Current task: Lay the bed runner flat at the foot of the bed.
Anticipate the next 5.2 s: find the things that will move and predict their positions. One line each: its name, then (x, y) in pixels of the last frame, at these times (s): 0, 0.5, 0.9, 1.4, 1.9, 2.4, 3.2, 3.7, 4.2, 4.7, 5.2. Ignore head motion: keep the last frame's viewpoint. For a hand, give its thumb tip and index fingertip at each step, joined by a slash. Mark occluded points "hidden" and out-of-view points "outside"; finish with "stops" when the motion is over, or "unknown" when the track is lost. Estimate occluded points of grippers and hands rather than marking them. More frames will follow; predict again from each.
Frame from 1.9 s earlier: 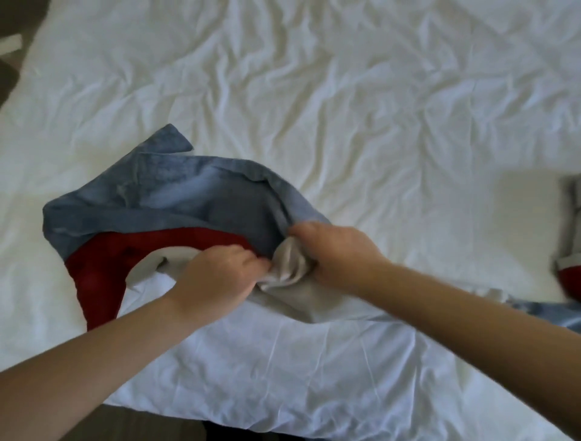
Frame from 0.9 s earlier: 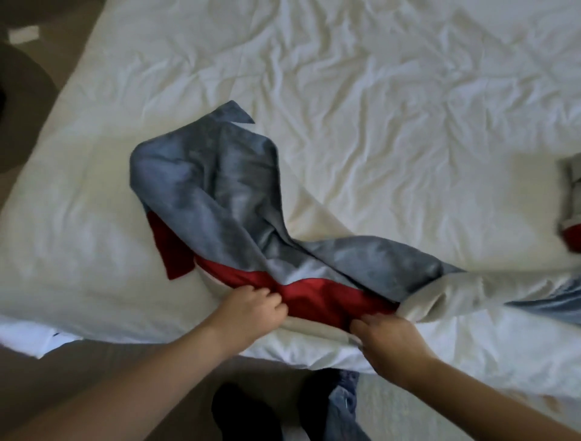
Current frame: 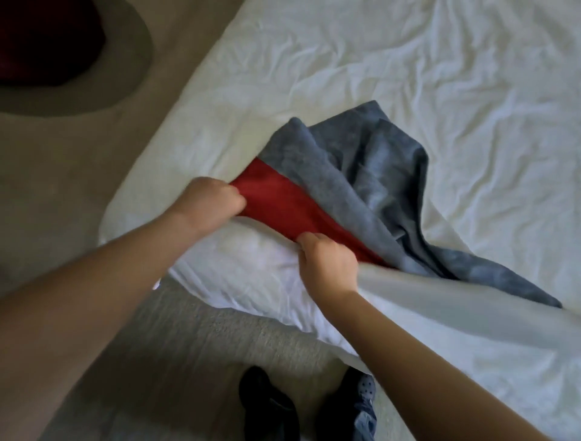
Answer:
blue-grey bed runner with red stripe: (390, 232) (358, 237) (359, 234) (368, 229) (375, 218) (293, 164) (310, 154) (357, 141) (385, 141) (430, 130) (422, 207)
left hand: (228, 200)/(231, 204) (184, 225)/(194, 224) (216, 265)/(211, 259) (333, 129)/(337, 121) (365, 126)/(378, 125) (255, 37)/(257, 41) (276, 49)/(278, 55) (377, 79)/(384, 77) (428, 98)/(421, 94) (442, 156)/(430, 160) (366, 260)/(372, 262)
right hand: (310, 249)/(303, 249) (252, 276)/(253, 267) (310, 320)/(322, 311) (420, 181)/(427, 160) (420, 158)/(413, 150) (352, 79)/(346, 84) (393, 94)/(393, 98) (427, 131)/(426, 138) (456, 113)/(440, 105) (453, 165)/(449, 162) (441, 311)/(433, 293)

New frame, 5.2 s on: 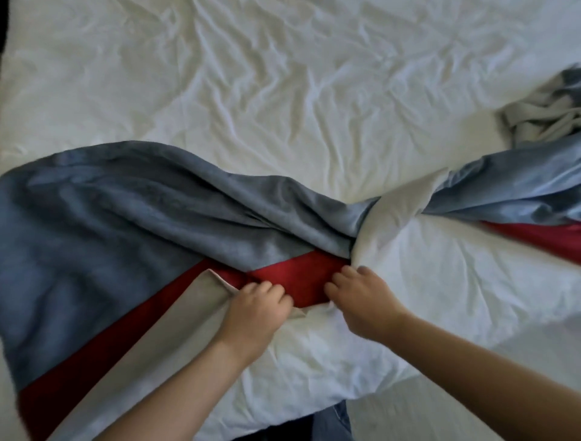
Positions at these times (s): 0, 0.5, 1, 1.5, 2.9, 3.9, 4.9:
blue-grey bed runner with red stripe: (290, 236) (289, 256) (226, 258) (188, 280) (349, 277) (359, 266) (299, 204)
left hand: (271, 325)/(275, 326) (236, 342)/(244, 344) (159, 394)/(154, 356) outside (352, 350)/(348, 353) (311, 256)/(323, 257) (372, 208)/(366, 211)
right hand: (361, 318)/(345, 308) (386, 348)/(375, 334) (203, 343)/(216, 321) (190, 385)/(186, 384) (399, 351)/(390, 347) (393, 278)/(391, 279) (419, 197)/(425, 197)

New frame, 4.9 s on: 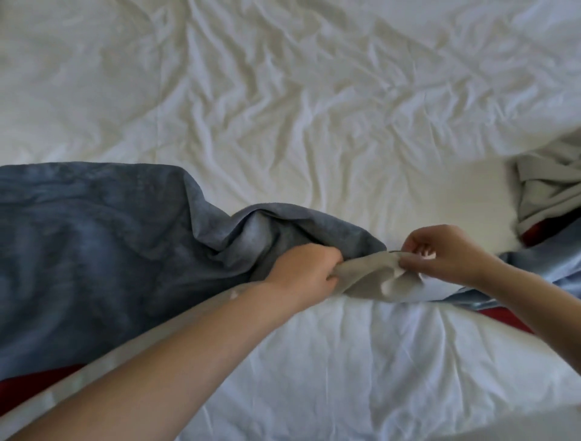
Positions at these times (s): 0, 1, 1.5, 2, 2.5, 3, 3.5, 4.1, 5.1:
blue-grey bed runner with red stripe: (263, 250) (437, 321) (455, 335) (469, 342) (468, 339) (560, 291) (580, 268) (539, 189) (537, 125)
left hand: (341, 269)/(335, 270) (414, 280)/(403, 279) (490, 293)/(470, 285) (437, 312)/(437, 317) (470, 287)/(447, 302) outside/(554, 202) (563, 185)/(540, 180) (501, 94)/(481, 80) (518, 133)/(515, 120)
right hand: (399, 260)/(404, 263) (516, 363)/(512, 366) (510, 360)/(493, 366) (515, 428)/(506, 420) (559, 310)/(551, 287) outside outside (574, 86)/(562, 94) outside

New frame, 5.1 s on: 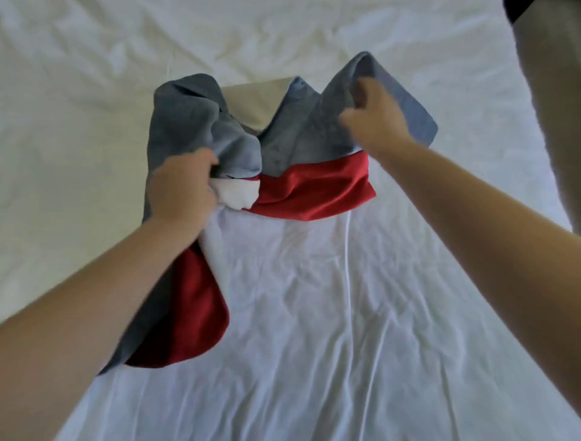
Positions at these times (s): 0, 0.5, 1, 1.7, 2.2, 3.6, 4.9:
blue-grey bed runner with red stripe: (231, 173) (246, 196) (301, 225) (354, 217) (421, 298) (418, 286) (381, 244)
left hand: (203, 180)/(212, 162) (259, 259)/(256, 253) (289, 283)/(305, 276) (398, 252)/(408, 247) (492, 382)/(495, 371) (423, 253)/(396, 234) (374, 163)/(382, 159)
right hand: (343, 109)/(350, 82) (418, 183)/(432, 192) (528, 274)/(524, 245) (510, 267)/(501, 264) outside (473, 234)/(449, 219) (491, 176)/(479, 162)

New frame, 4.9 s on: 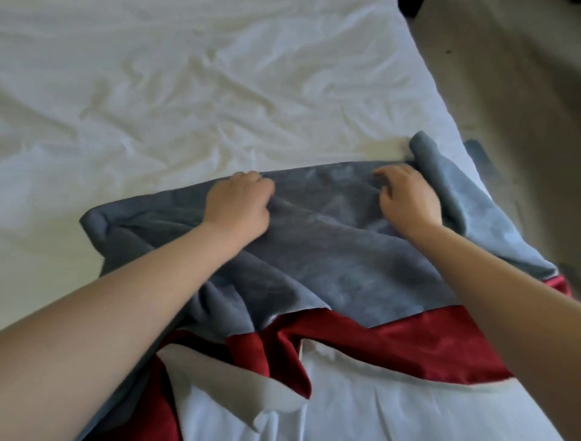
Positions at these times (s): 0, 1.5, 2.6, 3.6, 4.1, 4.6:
blue-grey bed runner with red stripe: (290, 282) (436, 275) (379, 296) (316, 369) (238, 384) outside
left hand: (259, 199)/(270, 191) (529, 235)/(507, 225) (466, 405)/(451, 377) outside outside outside
right hand: (389, 182)/(376, 168) (533, 269)/(532, 281) (509, 412)/(512, 394) outside outside outside

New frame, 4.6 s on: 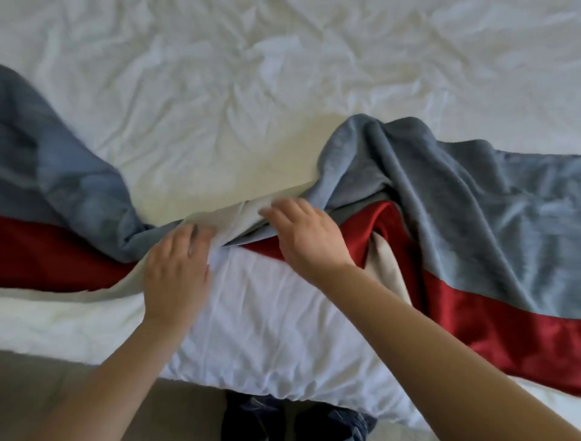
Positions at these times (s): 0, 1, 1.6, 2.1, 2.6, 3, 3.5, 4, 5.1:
blue-grey bed runner with red stripe: (263, 223) (227, 232) (219, 233) (234, 236) (264, 260) (272, 258) (281, 203) (294, 252) (342, 252)
left hand: (199, 266)/(201, 233) (172, 286)/(181, 275) (163, 223)/(165, 225) (135, 143)/(138, 147) (254, 233)/(270, 221) (246, 248)/(239, 244) (220, 135)/(232, 140) (245, 202)/(251, 207) (352, 207)/(337, 227)
right hand: (287, 230)/(267, 210) (287, 253)/(275, 251) (261, 199)/(248, 200) (265, 290)/(280, 296) (326, 243)/(292, 221) (290, 235)/(263, 237) (393, 172)/(392, 158) (348, 278)/(336, 276) (431, 194)/(422, 194)

